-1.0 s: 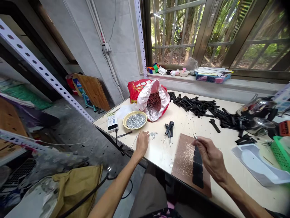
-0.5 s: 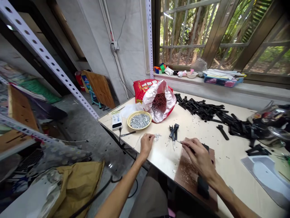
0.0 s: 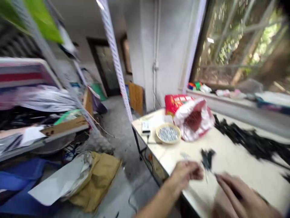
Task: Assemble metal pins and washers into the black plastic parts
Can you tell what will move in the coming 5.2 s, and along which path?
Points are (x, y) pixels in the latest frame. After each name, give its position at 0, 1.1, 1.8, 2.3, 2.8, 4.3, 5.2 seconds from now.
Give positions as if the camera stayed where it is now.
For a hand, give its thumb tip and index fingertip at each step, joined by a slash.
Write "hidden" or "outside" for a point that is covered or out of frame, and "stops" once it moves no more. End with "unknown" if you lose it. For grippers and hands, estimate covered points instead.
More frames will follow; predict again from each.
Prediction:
black plastic part with metal pin: (220, 178) outside outside outside outside hidden outside
left hand: (201, 166)/(201, 172) (235, 187)/(229, 187) (244, 189)/(239, 189) (253, 197)/(244, 198) (265, 207)/(249, 205) (225, 199)/(247, 192) (228, 184)/(228, 174)
right hand: (223, 185)/(217, 175) (250, 201)/(246, 204) (255, 201)/(249, 200) (260, 209)/(258, 211) (267, 217)/(262, 217) unknown

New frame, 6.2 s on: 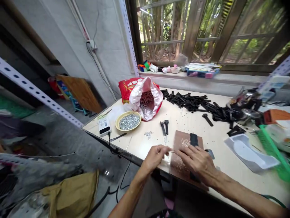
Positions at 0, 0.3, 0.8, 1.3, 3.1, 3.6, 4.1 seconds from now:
black plastic part with metal pin: (208, 154) (209, 147) (202, 145) (213, 152) (219, 149) (257, 178) hidden
left hand: (165, 146)/(168, 150) (151, 132)/(152, 132) (157, 129)/(158, 131) (178, 135)/(176, 133) (181, 145)/(178, 138) (180, 144)/(178, 138) (157, 136)/(157, 134)
right hand: (184, 155)/(176, 150) (181, 145)/(176, 141) (177, 137)/(173, 133) (188, 140)/(183, 137) (202, 145)/(200, 149) (210, 155)/(206, 157) (180, 135)/(175, 139)

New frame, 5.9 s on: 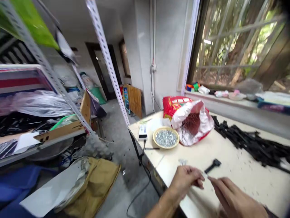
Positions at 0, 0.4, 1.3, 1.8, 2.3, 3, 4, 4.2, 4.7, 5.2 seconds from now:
black plastic part with metal pin: (210, 179) outside outside outside outside hidden hidden hidden hidden hidden
black plastic part with metal pin: (213, 166) (213, 166) (213, 166) (213, 166) (213, 166) (213, 166) (247, 155) (253, 162) outside outside
left hand: (203, 173)/(203, 175) (215, 177)/(215, 178) (255, 212)/(249, 204) outside/(248, 201) (249, 212)/(240, 196) (208, 172)/(205, 170) (221, 155)/(223, 149) (230, 163)/(224, 154) (186, 159)/(187, 159) (186, 163)/(188, 165)
right hand: (219, 189)/(210, 182) (227, 189)/(224, 188) outside unknown

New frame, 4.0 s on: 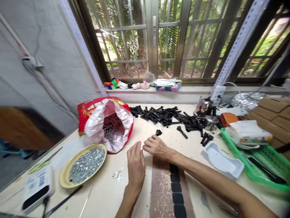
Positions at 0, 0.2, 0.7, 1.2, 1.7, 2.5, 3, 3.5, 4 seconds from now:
black plastic part with metal pin: (157, 134) (160, 138) (179, 157) (194, 180) (174, 177) (180, 189) (184, 195) (193, 190) (196, 192)
left hand: (139, 152)/(140, 143) (149, 151)/(146, 144) (116, 180)/(118, 177) (118, 184)/(122, 184) (129, 185)/(129, 182) (135, 185)/(136, 180) (142, 184)/(142, 181) (151, 186)/(150, 182) (156, 185)/(156, 183)
right hand: (146, 148)/(146, 150) (154, 151)/(153, 153) (180, 164)/(174, 159) (166, 183)/(160, 180) (139, 187)/(138, 185) (146, 187)/(146, 186) (151, 188)/(151, 190) (160, 189)/(160, 189) (164, 189)/(163, 190)

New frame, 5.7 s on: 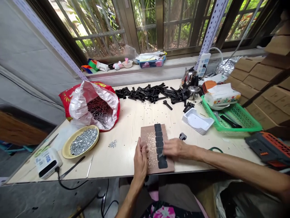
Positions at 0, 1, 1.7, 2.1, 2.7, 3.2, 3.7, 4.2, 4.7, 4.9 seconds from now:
black plastic part with metal pin: (182, 137) (218, 150) hidden hidden hidden hidden hidden hidden hidden hidden
black plastic part: (168, 105) (168, 105) (166, 104) (151, 130) (137, 123) (137, 123) (143, 127) hidden hidden hidden
bunch of black plastic parts: (188, 107) (188, 107) (188, 107) (188, 107) (188, 107) (182, 100) (145, 117) (137, 124) (135, 125) (133, 124)
black plastic part: hidden hidden hidden hidden hidden hidden (170, 94) (170, 96) (128, 112) (135, 115)
pile of black plastic parts: (177, 95) (177, 95) (177, 95) (177, 95) (162, 102) (156, 108) stops
left hand: (146, 146)/(140, 138) (146, 146)/(141, 138) (140, 147)/(138, 141) (146, 127)/(149, 123) (132, 115)/(136, 116) (140, 118)/(138, 115) (143, 119)/(145, 117) (139, 119)/(140, 117) (137, 119)/(139, 116) (137, 120)/(137, 119)
right hand: (164, 146)/(166, 150) (190, 162)/(192, 163) (168, 106)/(169, 106) (151, 118)/(154, 122) (157, 96)/(161, 95) (178, 105)/(179, 101) (147, 118)/(144, 108) (171, 97)/(168, 94) (141, 120)/(140, 122) (142, 121)/(142, 121)

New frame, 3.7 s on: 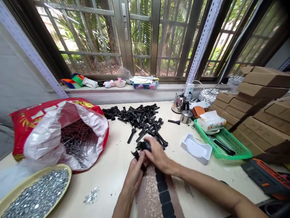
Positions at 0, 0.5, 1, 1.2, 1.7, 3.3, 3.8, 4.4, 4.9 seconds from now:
bunch of black plastic parts: (143, 147) (133, 156) (130, 158) (128, 158) (125, 162) hidden hidden outside outside
black plastic part: (174, 122) (168, 121) (131, 149) (136, 150) (133, 151) hidden hidden hidden hidden
handful of metal pins: hidden hidden hidden hidden hidden hidden hidden (77, 161) (89, 174)
left hand: (144, 153)/(145, 148) (138, 153)/(137, 147) (136, 153)/(137, 148) (136, 154)/(134, 151) (133, 167)/(128, 156) unknown
right hand: (148, 150)/(145, 137) (168, 122)/(165, 118) (141, 155)/(140, 157) (141, 153)/(140, 154) (139, 152)/(138, 149) (65, 142)/(66, 139) unknown

